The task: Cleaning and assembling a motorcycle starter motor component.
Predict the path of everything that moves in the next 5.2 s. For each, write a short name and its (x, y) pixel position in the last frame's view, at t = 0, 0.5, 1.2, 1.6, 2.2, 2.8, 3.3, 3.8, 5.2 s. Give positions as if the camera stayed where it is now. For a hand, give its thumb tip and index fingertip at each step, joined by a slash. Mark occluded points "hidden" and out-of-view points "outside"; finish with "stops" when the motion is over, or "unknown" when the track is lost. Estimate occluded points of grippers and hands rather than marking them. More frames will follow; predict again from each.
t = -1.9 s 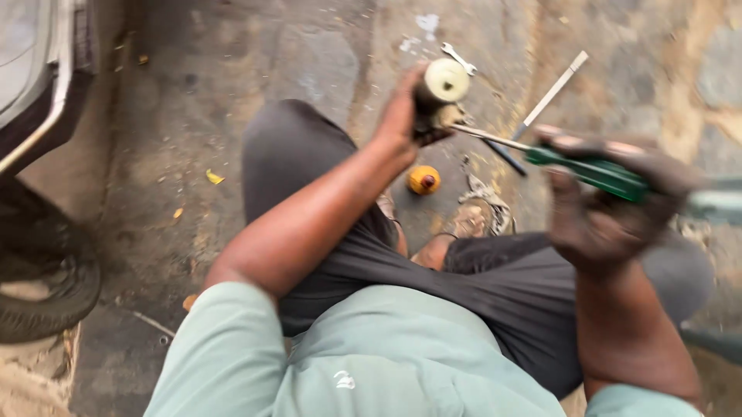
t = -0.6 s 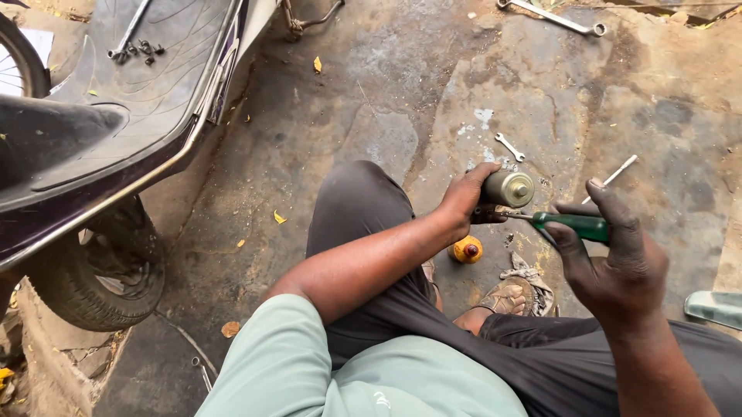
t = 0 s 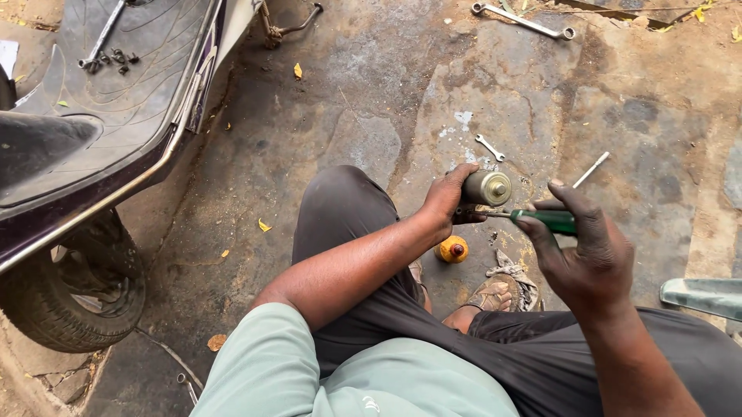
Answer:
green-handled screwdriver: (522, 215) (525, 218) (525, 218) (521, 221) (524, 220) (520, 222) (525, 224) (536, 219) (519, 227)
right hand: (522, 223)/(551, 186) (527, 227)/(556, 186) (519, 233)/(550, 184) (524, 232)/(552, 188) (525, 234)/(558, 184) (525, 235)/(549, 189) (522, 235)/(552, 187) (525, 230)/(557, 179) (506, 235)/(527, 200)

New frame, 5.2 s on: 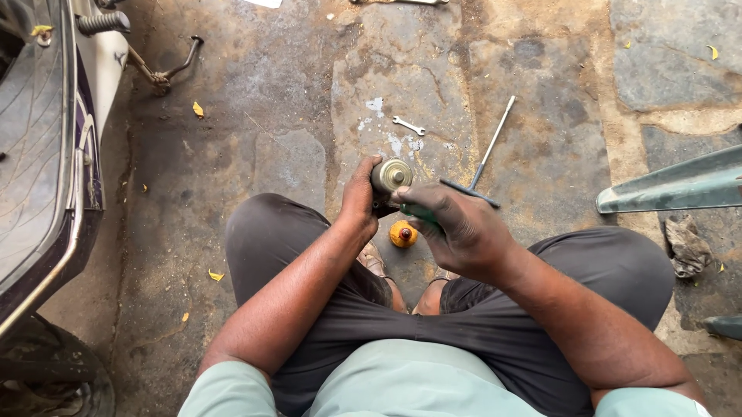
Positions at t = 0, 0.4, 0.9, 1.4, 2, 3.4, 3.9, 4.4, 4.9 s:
metal starter motor: (391, 181) (394, 186) (386, 181) (396, 179) (400, 184) (364, 162) (360, 159) stops
green-handled screwdriver: (413, 210) (416, 205) (442, 188) (470, 169) (462, 175) (438, 164) (433, 179) (427, 189) (426, 185)
left hand: (375, 158)/(388, 166) (379, 161)/(395, 170) (369, 154)/(390, 161) (383, 150)/(397, 160) (389, 155)/(403, 162) (357, 142)/(348, 129) (354, 139)/(341, 117) (356, 140)/(344, 117) (351, 143)/(343, 118)
right hand: (407, 220)/(408, 183) (411, 213)/(413, 181) (408, 241)/(376, 215) (483, 176)/(511, 154) (464, 184)/(488, 162) (453, 177)/(473, 177) (428, 187)/(440, 184) (421, 192)/(426, 191) (422, 189)/(429, 193)

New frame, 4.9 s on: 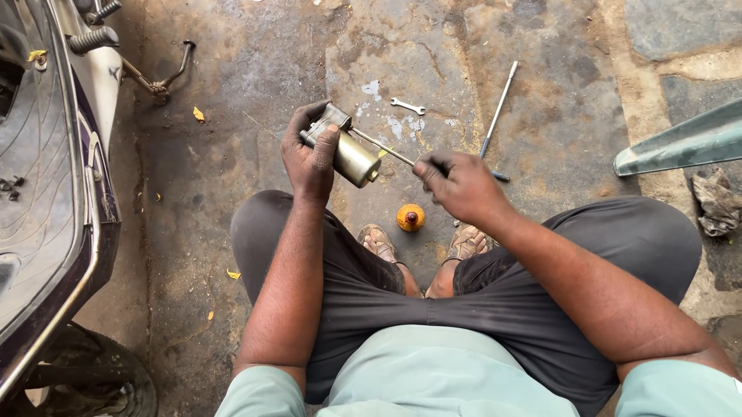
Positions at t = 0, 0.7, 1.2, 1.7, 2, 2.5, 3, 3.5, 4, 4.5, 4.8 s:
metal starter motor: (345, 148) (344, 150) (356, 153) (355, 156) (353, 159) (355, 158) (358, 157) (357, 156) (347, 149) stops
green-handled screwdriver: (419, 167) (415, 171) (423, 175) (422, 176) (418, 181) (410, 173) (408, 173) (421, 172) (402, 201) stops
left hand: (335, 132)/(326, 106) (333, 134)/(326, 106) (323, 128)/(329, 110) (327, 126)/(331, 116) (330, 131)/(336, 114) (327, 135)/(334, 113) (330, 134)/(337, 117) (327, 130)/(335, 117) (312, 129)/(319, 117) stops
right hand: (414, 172)/(423, 174) (415, 167)/(423, 173) (421, 168)/(417, 175) (413, 189)/(412, 171) (417, 182)/(407, 169) (412, 183)/(403, 157) (411, 186)/(396, 159) (414, 181)/(403, 158) (407, 215)/(390, 184) (406, 217)/(389, 187) (404, 216)/(384, 186)

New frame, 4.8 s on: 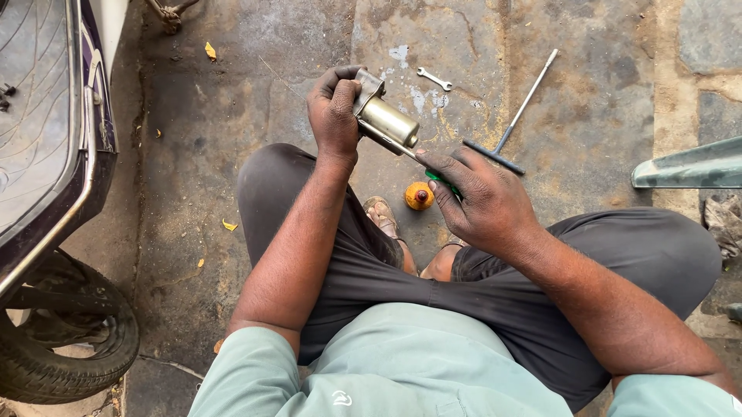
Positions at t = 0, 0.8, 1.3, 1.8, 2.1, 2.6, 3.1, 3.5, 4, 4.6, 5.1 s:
metal starter motor: (381, 115) (382, 116) (384, 113) (388, 115) (386, 115) (386, 116) (386, 114) (385, 112) (360, 100) (369, 104) (383, 114)
left hand: (353, 84)/(362, 73) (352, 85)/(361, 73) (356, 84)/(365, 74) (359, 86)/(368, 76) (357, 84)/(360, 69) (359, 87)/(361, 71) (360, 88)/(361, 73) (355, 88)/(362, 77) (324, 73)/(341, 70) (340, 75)/(352, 68) (353, 80)/(364, 68)
right hand: (434, 188)/(420, 153) (438, 181)/(420, 151) (435, 174)/(421, 155) (433, 164)/(421, 180) (423, 178)/(432, 162) (424, 175)/(421, 151) (418, 182)/(417, 159) (422, 165)/(409, 156) (425, 187)/(419, 165) (428, 181)/(424, 159) (422, 180)/(417, 160)

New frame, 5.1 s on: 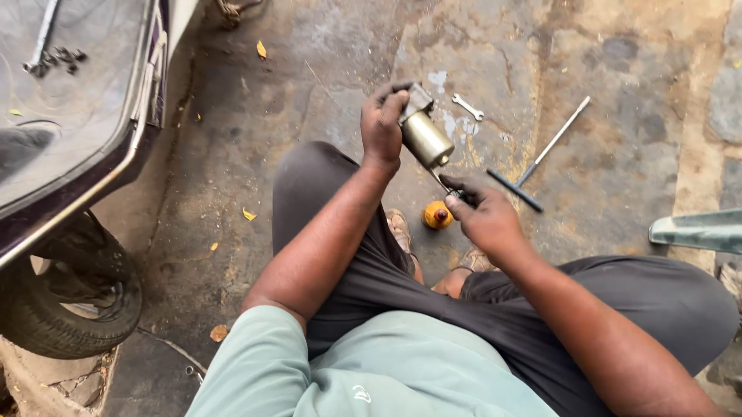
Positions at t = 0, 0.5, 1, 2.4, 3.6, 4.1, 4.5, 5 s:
metal starter motor: (422, 130) (422, 130) (425, 125) (461, 166) (429, 131) (431, 135) stops
green-handled screwdriver: (450, 191) (439, 187) (443, 182) (489, 162) (486, 181) (485, 186) (480, 186) (468, 184)
left hand: (401, 94)/(412, 84) (400, 95)/(412, 85) (399, 91)/(410, 80) (450, 131)/(444, 95) (412, 93)/(423, 98) (413, 95)/(426, 102) (421, 99)/(427, 104) (422, 102)/(425, 106)
right hand: (451, 197)/(449, 177) (442, 194)/(437, 177) (447, 192)/(446, 169) (481, 165)/(476, 163) (476, 189)/(478, 156) (472, 194)/(473, 165) (471, 191)/(473, 164) (466, 201)/(468, 174)

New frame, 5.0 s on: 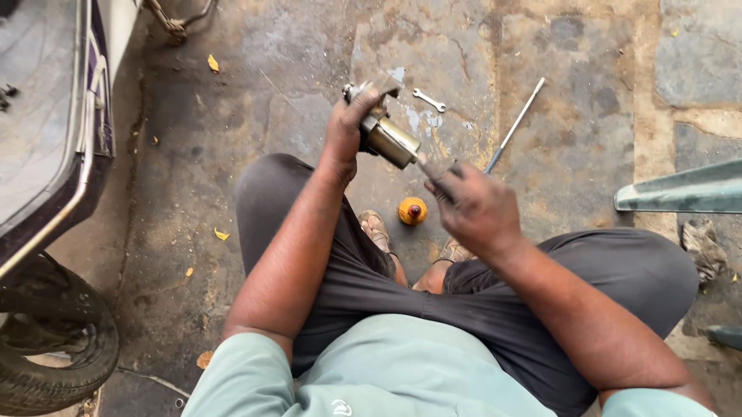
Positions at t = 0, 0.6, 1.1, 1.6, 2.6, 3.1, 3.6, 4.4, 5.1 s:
green-handled screwdriver: (427, 171) (433, 165) (430, 178) (421, 183) (413, 183) (452, 176) (465, 161) (456, 160) (471, 144)
left hand: (371, 93)/(376, 97) (370, 91)/(377, 104) (354, 86)/(369, 95) (354, 86)/(367, 93) (362, 91)/(374, 98) (351, 84)/(365, 84) (351, 88)/(381, 78) (371, 97)/(399, 95) (358, 88)/(369, 94)
right hand: (426, 189)/(425, 162) (432, 170)/(421, 152) (422, 190)/(419, 168) (417, 194)/(413, 171) (413, 195)/(407, 176) (442, 184)/(443, 172) (457, 166)/(455, 144) (452, 167)/(446, 142) (461, 160)/(476, 145)

